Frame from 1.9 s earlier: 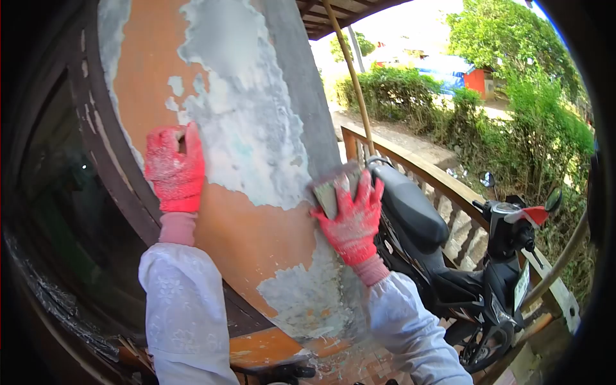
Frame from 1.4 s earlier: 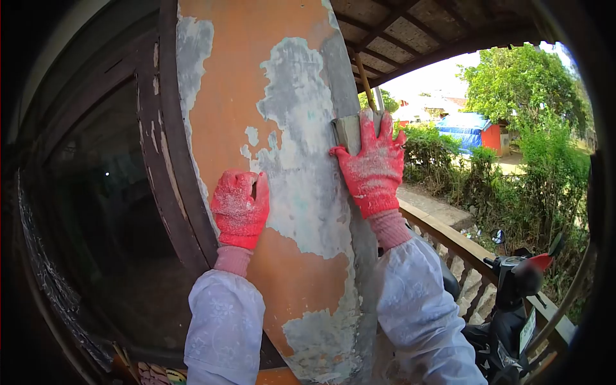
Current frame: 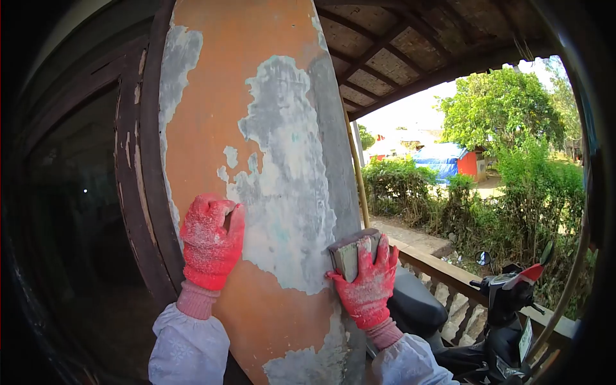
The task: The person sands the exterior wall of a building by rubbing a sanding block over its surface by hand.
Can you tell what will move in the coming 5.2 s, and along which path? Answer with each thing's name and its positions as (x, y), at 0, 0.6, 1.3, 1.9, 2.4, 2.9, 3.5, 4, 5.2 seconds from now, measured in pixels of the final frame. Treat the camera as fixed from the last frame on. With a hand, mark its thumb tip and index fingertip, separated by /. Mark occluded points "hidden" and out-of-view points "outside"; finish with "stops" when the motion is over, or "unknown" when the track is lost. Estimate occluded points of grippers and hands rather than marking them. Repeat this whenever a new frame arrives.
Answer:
grey sanding block: (354, 253) (345, 142) (326, 111) (351, 201) (346, 168) (322, 44) (322, 46) (334, 140) (324, 226)
left hand: (237, 209)/(228, 211) (228, 220)/(225, 212) (226, 36)/(224, 28) (225, 39)/(223, 30) (225, 39)/(224, 30) (224, 40)/(223, 31) (227, 39)/(225, 30) (227, 40)/(224, 32) (222, 138)/(214, 124)
right hand: (330, 274)/(359, 244) (326, 168)/(346, 123) (298, 128)/(323, 103) (319, 226)/(348, 197) (317, 189)/(344, 160) (303, 55)/(327, 31) (304, 58)/(331, 38) (306, 155)/(336, 124) (340, 245)/(315, 232)

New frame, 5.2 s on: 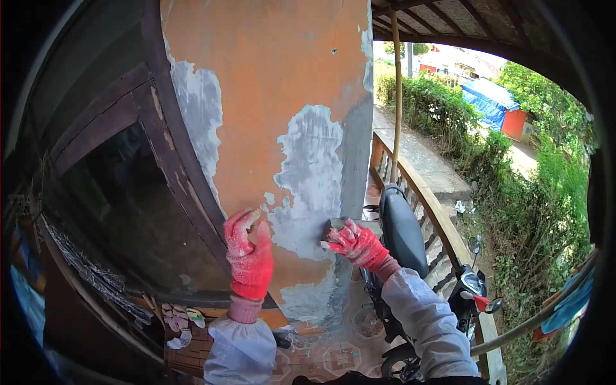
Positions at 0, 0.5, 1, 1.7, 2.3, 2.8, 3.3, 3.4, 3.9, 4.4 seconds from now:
grey sanding block: (333, 232) (345, 141) (341, 75) (330, 105) (351, 162) (316, 232) (322, 254) (322, 245) (314, 230) (290, 118)
left hand: (264, 226)/(257, 214) (255, 305)/(267, 295) (255, 324)/(269, 312) (259, 333)/(269, 319) (285, 349)/(295, 341) (270, 357)/(280, 348) (238, 360)/(243, 350) (234, 360)/(239, 349) (224, 353)/(231, 343) (236, 332)/(248, 322)
right hand: (340, 246)/(325, 240) (335, 167)/(335, 129) (323, 102)/(329, 59) (312, 128)/(317, 84) (337, 170)/(354, 144) (324, 248)/(306, 240) (331, 264)/(316, 259) (332, 258)/(316, 251) (323, 242)/(307, 233) (281, 144)/(282, 105)

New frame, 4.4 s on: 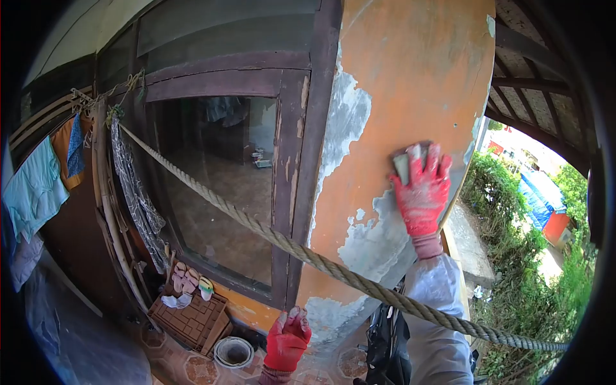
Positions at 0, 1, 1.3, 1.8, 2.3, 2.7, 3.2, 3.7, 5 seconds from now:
grey sanding block: (411, 162) (383, 207) (373, 221) (395, 163) (372, 197) (349, 258) (358, 220) (349, 139) (330, 236)
left hand: (280, 314)/(296, 310) (278, 311)/(292, 307) (302, 314)/(311, 307) (373, 256)/(353, 230) (390, 211)/(360, 192) (371, 272)/(368, 253) (383, 230)/(376, 206) (369, 156)/(340, 126) (341, 253)/(331, 229)
right hand: (396, 177)/(411, 150) (381, 225)/(377, 207) (372, 239)/(368, 220) (383, 180)/(399, 151) (390, 222)/(393, 197) (436, 151)/(446, 129) (427, 157)/(436, 136) (427, 159)/(436, 139) (431, 144)/(434, 123)

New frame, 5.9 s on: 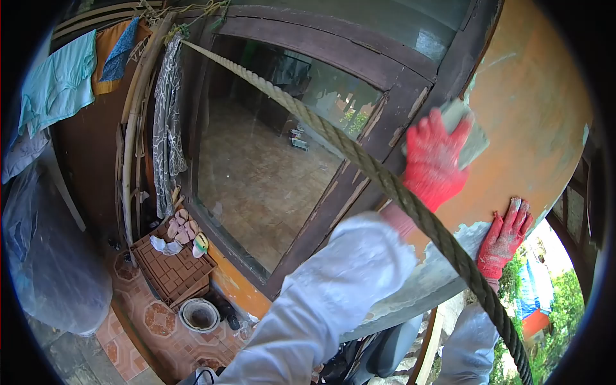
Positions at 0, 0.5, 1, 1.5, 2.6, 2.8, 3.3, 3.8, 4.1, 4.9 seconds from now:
grey sanding block: (456, 135) (454, 142) (463, 107) (467, 108) (387, 218) (377, 232) (388, 210) (352, 274) (395, 211) (360, 260)
left hand: (462, 164)/(465, 116) (452, 173)/(457, 127) (467, 138)/(464, 89) (470, 137)/(468, 88) (393, 241)/(391, 212) (380, 253)/(376, 228) (392, 228)/(386, 199) (358, 289)/(355, 264) (401, 236)/(396, 203) (364, 275)/(364, 253)

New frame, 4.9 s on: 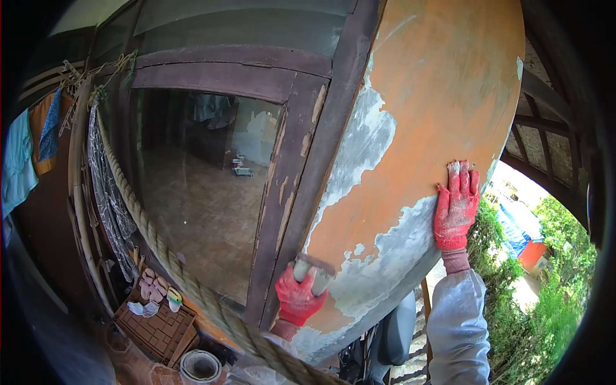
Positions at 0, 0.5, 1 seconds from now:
grey sanding block: (314, 273) (289, 294) (298, 289)
left hand: (324, 286)/(314, 266) (312, 303)/(303, 285) (310, 299)/(301, 282)

